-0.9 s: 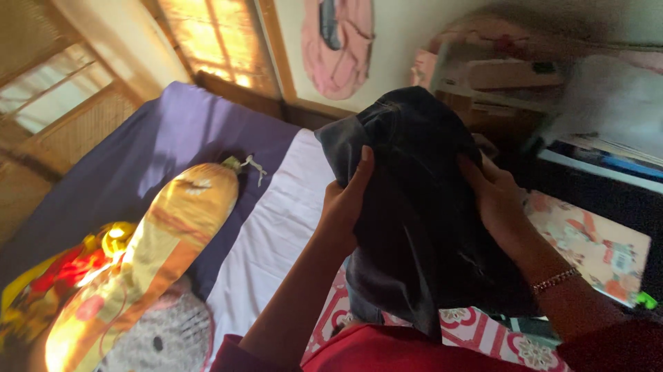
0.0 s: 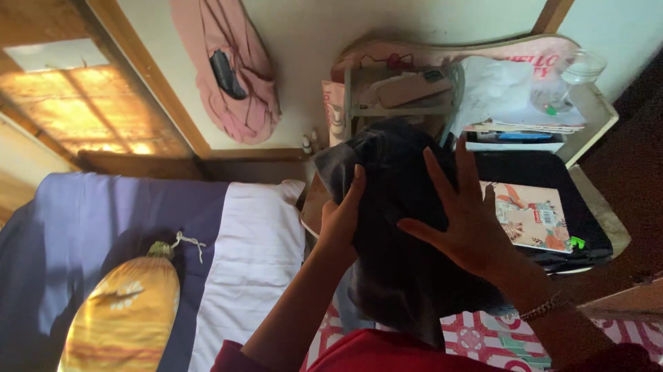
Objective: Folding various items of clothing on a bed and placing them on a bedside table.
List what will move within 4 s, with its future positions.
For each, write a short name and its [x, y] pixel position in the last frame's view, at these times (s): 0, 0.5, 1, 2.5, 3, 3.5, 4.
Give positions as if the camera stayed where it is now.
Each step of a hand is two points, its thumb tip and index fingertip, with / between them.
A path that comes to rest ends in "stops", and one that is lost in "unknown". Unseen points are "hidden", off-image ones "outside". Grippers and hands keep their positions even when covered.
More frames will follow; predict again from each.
folded dark jeans: [404, 222] [404, 216] [413, 200] [430, 174] [430, 187] [413, 206] [408, 213]
left hand: [360, 168]/[373, 180] [362, 156]/[373, 171] [376, 139]/[386, 153] [404, 155]/[353, 138] [425, 219]/[392, 149] [405, 239]/[376, 178] [383, 251]/[368, 212]
right hand: [401, 226]/[431, 149] [396, 239]/[429, 145] [406, 234]/[437, 135] [423, 171]/[423, 124] [421, 206]/[416, 161] [402, 234]/[395, 189] [411, 240]/[399, 194]

